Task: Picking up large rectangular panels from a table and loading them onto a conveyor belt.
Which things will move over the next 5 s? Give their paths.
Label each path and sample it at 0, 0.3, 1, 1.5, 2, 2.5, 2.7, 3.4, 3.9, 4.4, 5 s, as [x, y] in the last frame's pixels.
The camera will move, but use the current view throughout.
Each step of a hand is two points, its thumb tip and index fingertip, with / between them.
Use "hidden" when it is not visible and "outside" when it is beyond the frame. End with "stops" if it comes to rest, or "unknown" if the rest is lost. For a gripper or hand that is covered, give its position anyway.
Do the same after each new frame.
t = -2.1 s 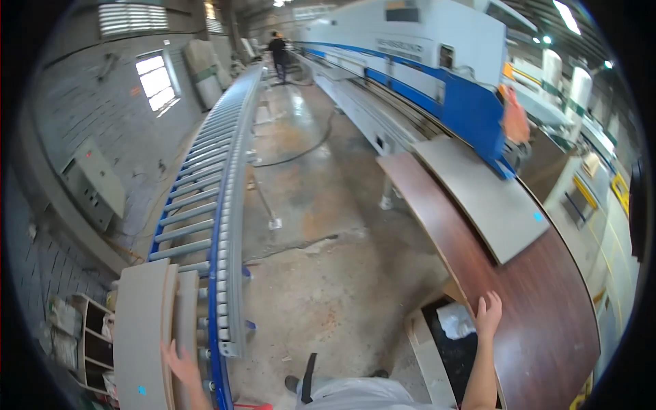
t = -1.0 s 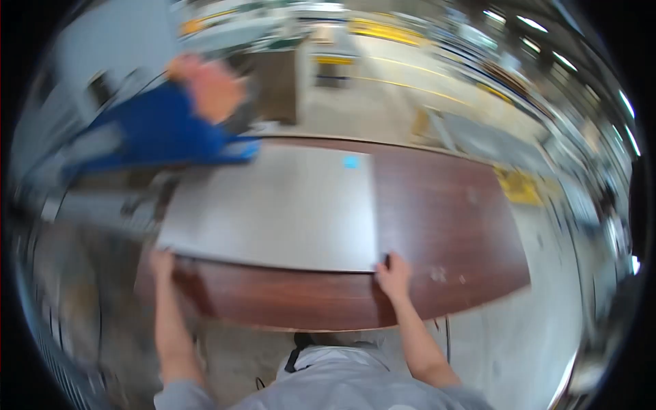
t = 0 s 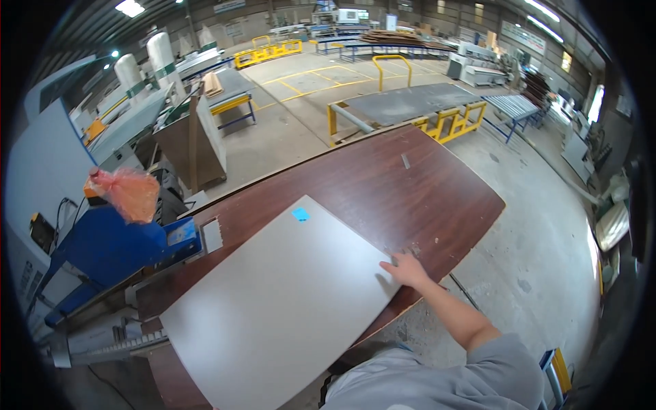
wide grey panel with blue sticker: [275, 305] [297, 325] outside outside hidden hidden hidden hidden hidden hidden hidden
left hand: [216, 408]/outside outside outside unknown
right hand: [382, 264]/[395, 257] [392, 229]/[401, 237] [355, 236]/[364, 240] [302, 404]/[307, 385] unknown

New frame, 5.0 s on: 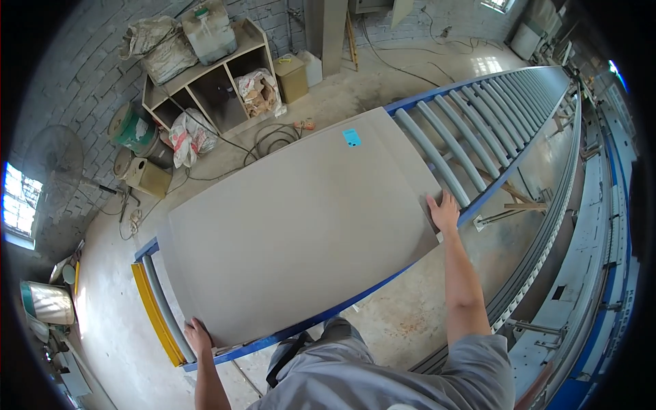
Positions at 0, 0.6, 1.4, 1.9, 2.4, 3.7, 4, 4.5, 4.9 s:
wide grey panel with blue sticker: [299, 228] [301, 233] [297, 403] outside stops
left hand: [192, 318]/[185, 322] [203, 306]/[190, 301] [234, 298]/[219, 281] [254, 314]/[240, 293] [443, 381]/[453, 367] [533, 389]/[534, 385] [538, 389]/[538, 386] [526, 387]/[523, 384] [518, 397]/[507, 394]
right hand: [430, 198]/[446, 191] [403, 204]/[414, 188] [282, 326]/[286, 303] [388, 400]/[385, 398] outside outside outside outside outside

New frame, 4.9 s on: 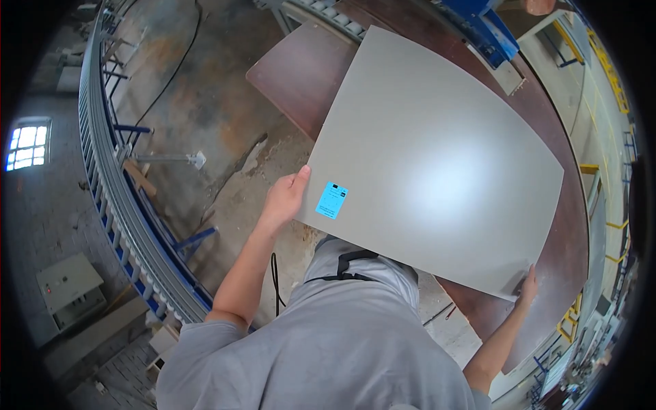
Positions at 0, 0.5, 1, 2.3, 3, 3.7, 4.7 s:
wide grey panel with blue sticker: [436, 164] [467, 149] [452, 212] [439, 215] [443, 219] [441, 236] [468, 235]
left hand: [305, 168]/[308, 184] [283, 214]/[293, 228] [302, 208]/[313, 215] [305, 210]/[318, 221] [308, 208]/[318, 218] [308, 213]/[323, 226] [314, 169]/[322, 176]
right hand: [532, 265]/[526, 273] [564, 191]/[559, 204] [553, 179]/[547, 190] [553, 177]/[548, 188] [553, 178]/[548, 189] stops

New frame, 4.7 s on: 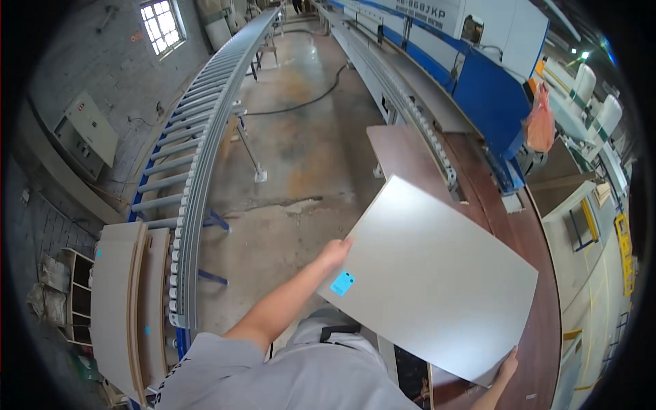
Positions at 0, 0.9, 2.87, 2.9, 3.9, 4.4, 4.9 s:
wide grey panel with blue sticker: [436, 282] [371, 298] [102, 332] [101, 330] [98, 313] stops
left hand: [350, 239]/[350, 249] [270, 263]/[269, 273] [133, 399]/[140, 401] [133, 398]/[140, 400] [122, 354]/[115, 353] [131, 361]/[121, 351] [135, 367]/[120, 349]
right hand: [516, 344]/[507, 356] [491, 350]/[486, 360] [125, 267]/[135, 266] [124, 266]/[134, 264] [127, 313]/[126, 302] [157, 314]/[159, 306] [154, 311]/[157, 307]

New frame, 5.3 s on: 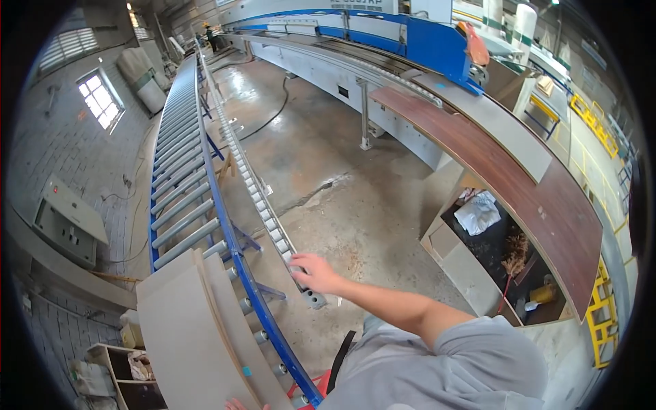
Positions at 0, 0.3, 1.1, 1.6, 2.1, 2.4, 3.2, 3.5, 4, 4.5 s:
long narrow grey panel with blue sticker: [494, 121] [494, 121] [505, 117] [489, 101] [483, 95] [489, 103] [492, 116] [491, 138] [492, 176] [462, 224]
left hand: [268, 408]/[230, 400] [251, 404]/[226, 398] [398, 157]/[393, 156] [419, 90]/[411, 86] [424, 85]/[414, 86] [428, 93]/[419, 94] [428, 95]/[415, 101] [403, 114]/[393, 128] [387, 174]/[376, 197] [311, 303]/[310, 325]
right hand: [298, 277]/[295, 268] [412, 248]/[412, 241] [527, 183]/[534, 180] [533, 192]/[540, 191] [541, 201]/[546, 201] [551, 210]/[556, 215] [561, 230]/[564, 234] [560, 223]/[563, 231] [556, 204]/[562, 214] [538, 182]/[537, 192]

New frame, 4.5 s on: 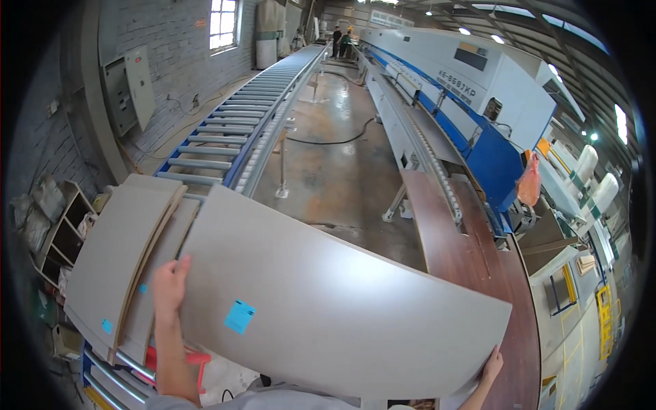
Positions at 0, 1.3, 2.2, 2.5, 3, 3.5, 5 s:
long narrow grey panel with blue sticker: [343, 313] [119, 276] [109, 251] [110, 249] [113, 256] [108, 250] hidden
left hand: [189, 258]/[182, 275] [93, 380]/[108, 392] [138, 337]/[120, 325] [135, 338]/[118, 326] [128, 332]/[110, 315] [115, 317]/[101, 303] [390, 274]/[390, 272]
right hand: [497, 346]/[490, 354] [165, 177]/[175, 175] [139, 246]/[137, 235] [136, 247]/[135, 237] [135, 247]/[134, 236] [164, 314]/[164, 303] [476, 353]/[484, 359]

